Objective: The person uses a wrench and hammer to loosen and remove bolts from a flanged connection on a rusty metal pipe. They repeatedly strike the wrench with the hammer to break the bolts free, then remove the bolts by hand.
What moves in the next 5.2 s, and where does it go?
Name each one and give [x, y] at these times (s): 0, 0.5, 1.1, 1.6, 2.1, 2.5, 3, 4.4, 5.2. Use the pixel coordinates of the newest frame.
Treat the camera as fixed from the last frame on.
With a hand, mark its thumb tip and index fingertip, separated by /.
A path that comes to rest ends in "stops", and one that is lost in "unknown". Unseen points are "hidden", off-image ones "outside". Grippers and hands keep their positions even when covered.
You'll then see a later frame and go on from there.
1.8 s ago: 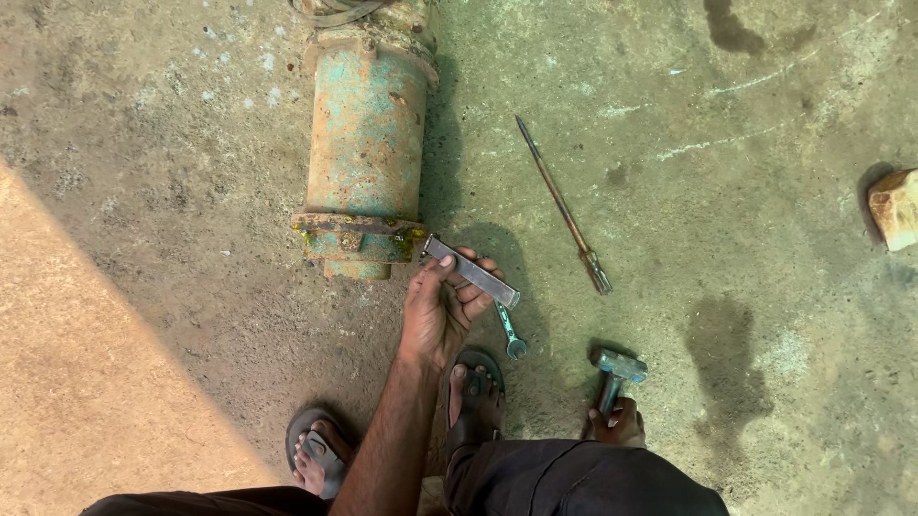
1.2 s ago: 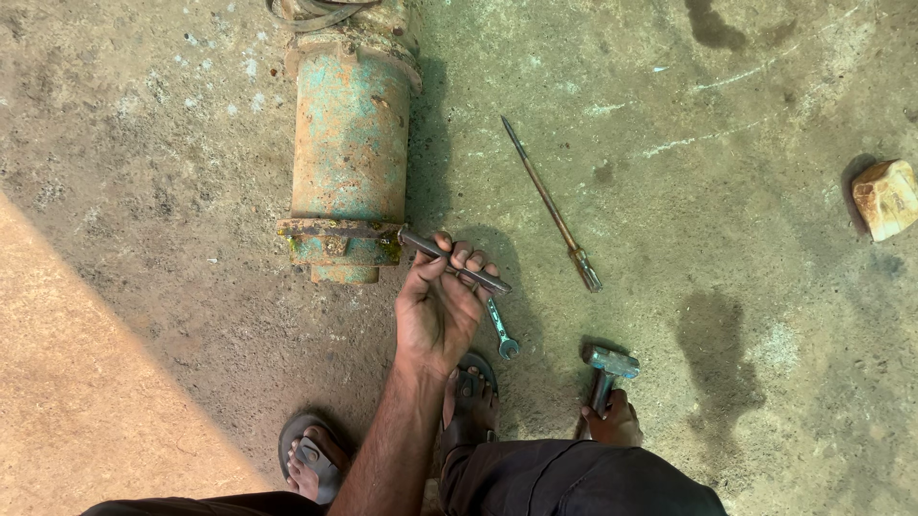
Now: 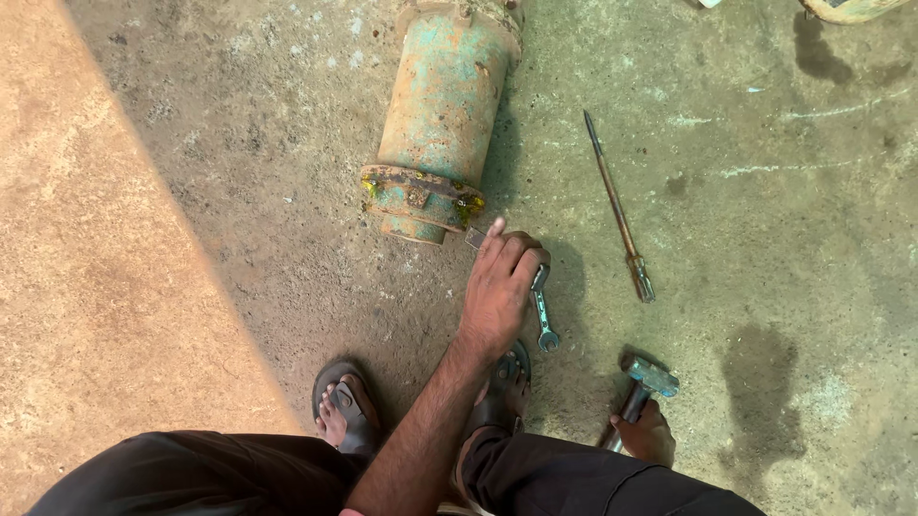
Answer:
flat steel chisel: [505, 257] [485, 239] [477, 245] [477, 245] [479, 247] [482, 249] [482, 246] [487, 250] [498, 245]
blue-headed club hammer: [648, 381] [642, 381] [628, 374] [615, 377] [578, 371] [609, 378] [551, 330] [580, 335] [612, 345]
left hand: [531, 271]/[541, 256] [508, 267]/[520, 242] [507, 259]/[502, 251] [508, 263]/[496, 251] [507, 260]/[501, 248] [507, 267]/[500, 254] [508, 259]/[504, 246] [515, 270]/[512, 249] [526, 253]/[523, 242]
right hand: [600, 406]/[638, 404] [595, 408]/[629, 408] [611, 403]/[617, 407] [573, 346]/[586, 341] [543, 351]/[559, 335] [556, 356]/[569, 350] [551, 335]/[561, 324] [549, 348]/[562, 325] [572, 346]/[584, 337]

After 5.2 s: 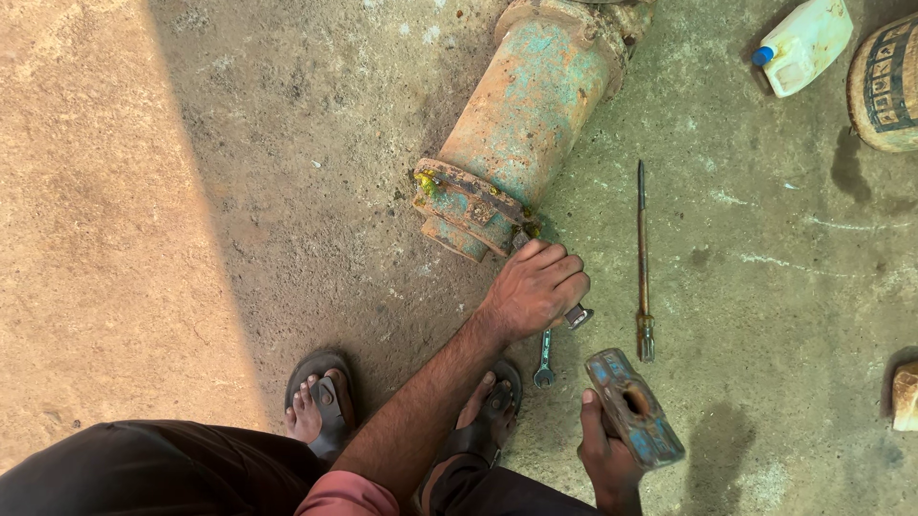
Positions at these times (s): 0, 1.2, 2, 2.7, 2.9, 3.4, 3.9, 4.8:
blue-headed club hammer: [634, 407] [613, 367] [624, 397] [630, 392] [632, 395] [631, 396] [645, 388] [635, 394]
left hand: [576, 296]/[578, 284] [564, 309]/[571, 283] [574, 293]/[578, 277] [562, 309]/[570, 285] [571, 311]/[580, 289] [577, 298]/[585, 275] stops
right hand: [592, 398]/[605, 391] [587, 373]/[593, 356] [577, 393]/[591, 381] [586, 391]/[600, 374] [578, 397]/[590, 392] [580, 394]/[596, 385] [622, 372]/[629, 367] [586, 397]/[609, 382]

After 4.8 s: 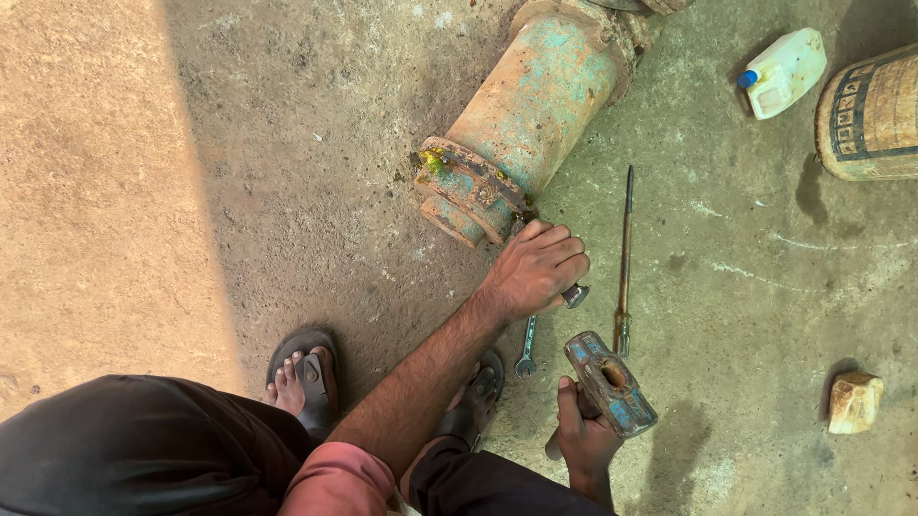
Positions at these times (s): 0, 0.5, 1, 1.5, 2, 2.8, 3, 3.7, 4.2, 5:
flat steel chisel: [546, 261] [543, 260] [552, 281] [556, 263] [547, 267] [548, 262] [548, 260] [532, 262] [541, 264] [527, 274]
blue-headed club hammer: [611, 383] [679, 458] [636, 377] [595, 378] [593, 377] [588, 379] [594, 381] [604, 367] [587, 368] [567, 384]
left hand: [567, 288]/[581, 263] [562, 288]/[574, 263] [573, 310]/[584, 292] [588, 283]/[594, 274] [582, 283]/[586, 275] [582, 277]/[584, 269] [581, 274]/[583, 267] [561, 276]/[564, 270] [570, 280]/[574, 270] [554, 290]/[561, 282]
right hand: [565, 384]/[587, 371] [620, 376]/[626, 394] [586, 379]/[609, 367] [555, 390]/[579, 366] [552, 390]/[590, 361] [548, 388]/[582, 361] [552, 388]/[585, 362] [562, 368]/[573, 363] [545, 376]/[546, 389] [530, 385]/[543, 372]

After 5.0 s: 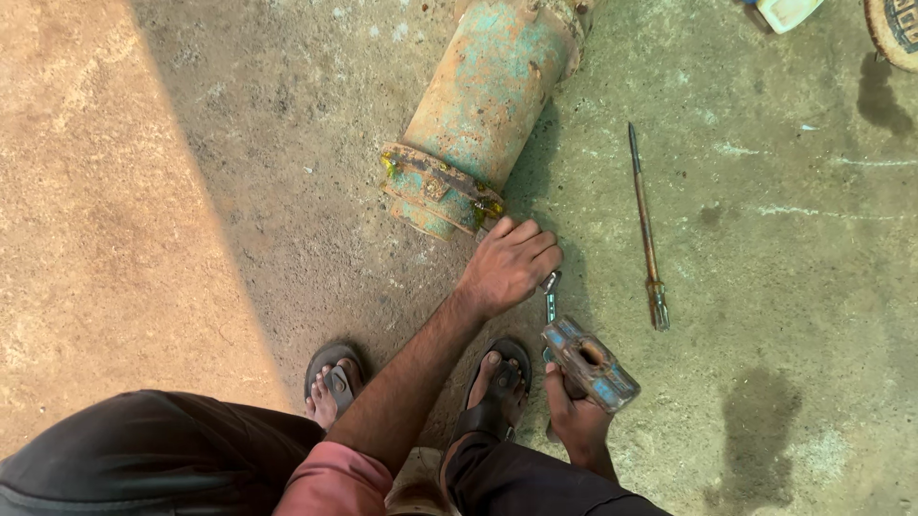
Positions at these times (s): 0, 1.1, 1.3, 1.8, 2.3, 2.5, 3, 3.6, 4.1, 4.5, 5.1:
flat steel chisel: [516, 257] [518, 245] [518, 242] [522, 256] [515, 244] [519, 246] [514, 246] [521, 258] [511, 244] [508, 243] [536, 271]
blue-headed club hammer: [591, 364] [627, 367] [782, 454] [589, 353] [586, 348] [592, 349] [673, 399] [608, 349] [601, 346] [716, 435] [590, 351]
left hand: [547, 268]/[554, 258] [552, 251]/[553, 243] [552, 251]/[553, 243] [556, 266]/[557, 258] [554, 260]/[556, 250] [555, 261]/[557, 252] [551, 259]/[553, 250] [553, 274]/[559, 266] [549, 258]/[550, 249] [546, 257]/[548, 248] [573, 288]/[578, 279]
right hand: [552, 370]/[563, 355] [580, 368]/[597, 359] [668, 384]/[679, 391] [550, 363]/[566, 340] [550, 362]/[579, 332] [553, 361]/[581, 332] [615, 377]/[634, 375] [560, 359]/[568, 364] [560, 357]/[568, 360] [640, 385]/[664, 389] [548, 360]/[563, 341]

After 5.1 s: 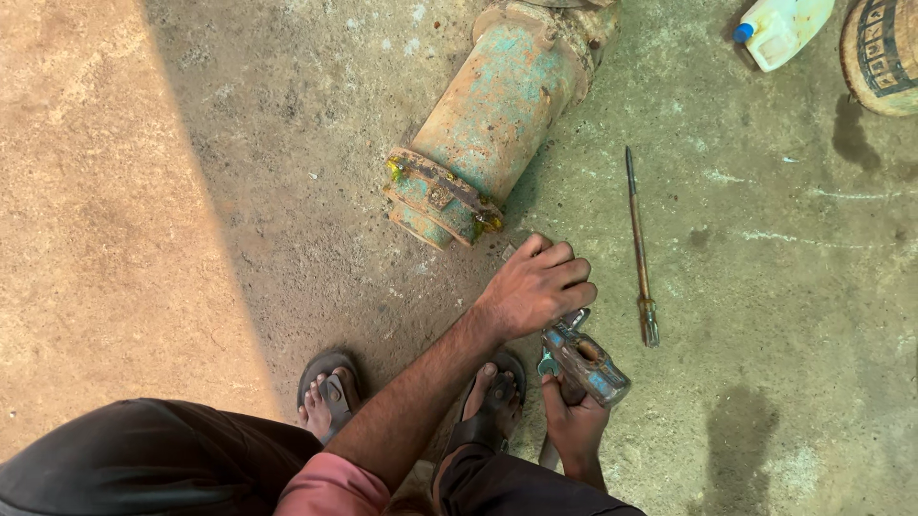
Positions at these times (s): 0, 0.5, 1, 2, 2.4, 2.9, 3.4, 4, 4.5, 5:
flat steel chisel: [542, 285] [466, 311] [465, 298] [476, 329] stops
blue-headed club hammer: [587, 365] [583, 360] [619, 371] stops
open-ended steel wrench: [546, 348] [546, 348] [546, 348] [572, 342] [666, 277] [526, 293] [506, 258] [513, 250] [514, 257] [508, 251]
left hand: [576, 303]/[581, 295] [491, 307]/[491, 296] [477, 303]/[477, 277] [491, 205]/[530, 160] [500, 338]/[520, 273] [481, 468]/[492, 420] [495, 500]/[490, 455] outside/[493, 472] [484, 504]/[496, 450] [479, 502]/[489, 448]
right hand: [546, 374]/[561, 355] [557, 380]/[571, 383] [607, 402]/[638, 390] [539, 336]/[560, 325] [595, 277]/[593, 268] [527, 304]/[541, 281] [531, 289]/[523, 230] [554, 289]/[542, 235] [542, 278]/[550, 262] [525, 270]/[531, 257]

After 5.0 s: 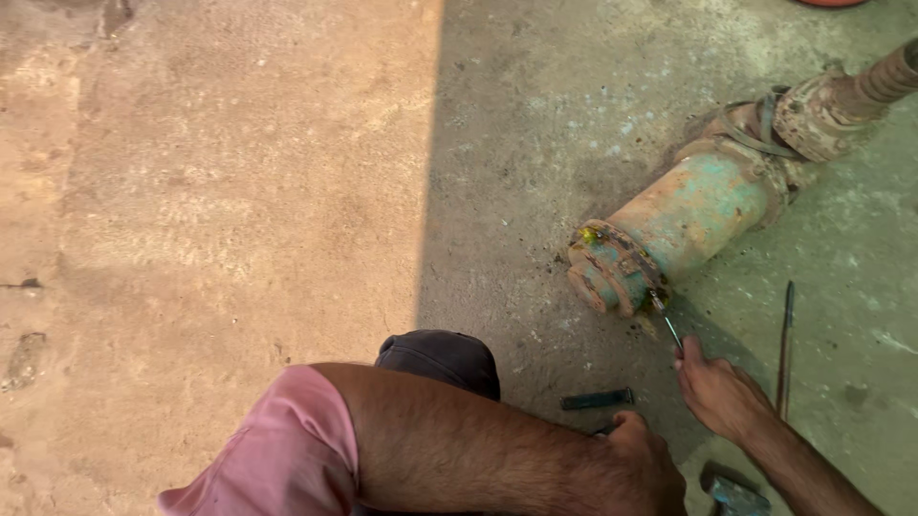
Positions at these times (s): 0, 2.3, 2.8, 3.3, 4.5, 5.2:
open-ended steel wrench: [674, 335] [675, 313] [654, 369] [651, 379] [617, 213] [709, 249]
right hand: [673, 361]/[681, 352] [694, 338]/[694, 330] [679, 389]/[662, 373] [671, 391]/[662, 384] [638, 203]/[636, 192] [722, 248]/[737, 235]

